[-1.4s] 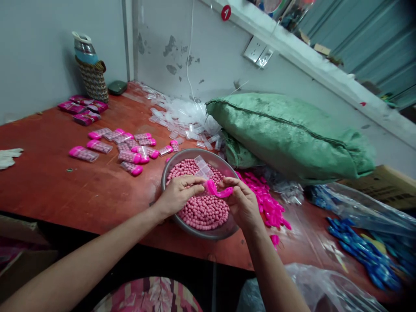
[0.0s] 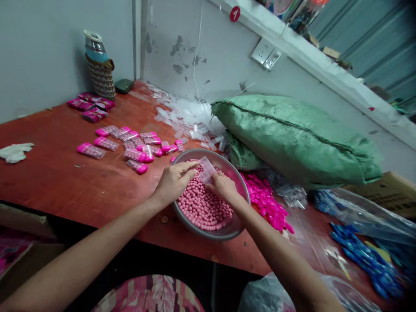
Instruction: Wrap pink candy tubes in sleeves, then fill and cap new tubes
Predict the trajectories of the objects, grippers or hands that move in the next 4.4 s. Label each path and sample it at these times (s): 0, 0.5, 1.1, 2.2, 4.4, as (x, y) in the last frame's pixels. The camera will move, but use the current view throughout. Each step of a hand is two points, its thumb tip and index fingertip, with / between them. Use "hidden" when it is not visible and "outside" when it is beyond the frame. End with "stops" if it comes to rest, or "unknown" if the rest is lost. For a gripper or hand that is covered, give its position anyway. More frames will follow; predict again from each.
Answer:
clear plastic candy tube: (207, 172) (215, 177) (228, 189) hidden (218, 189)
left hand: (197, 171)/(201, 164) (212, 180)/(209, 178) (215, 170)/(210, 152) (204, 173)/(207, 170) (215, 177)/(218, 182)
right hand: (209, 184)/(213, 180) (219, 185)/(219, 178) (234, 189)/(229, 186) (200, 203)/(199, 207) (282, 233)/(285, 235)

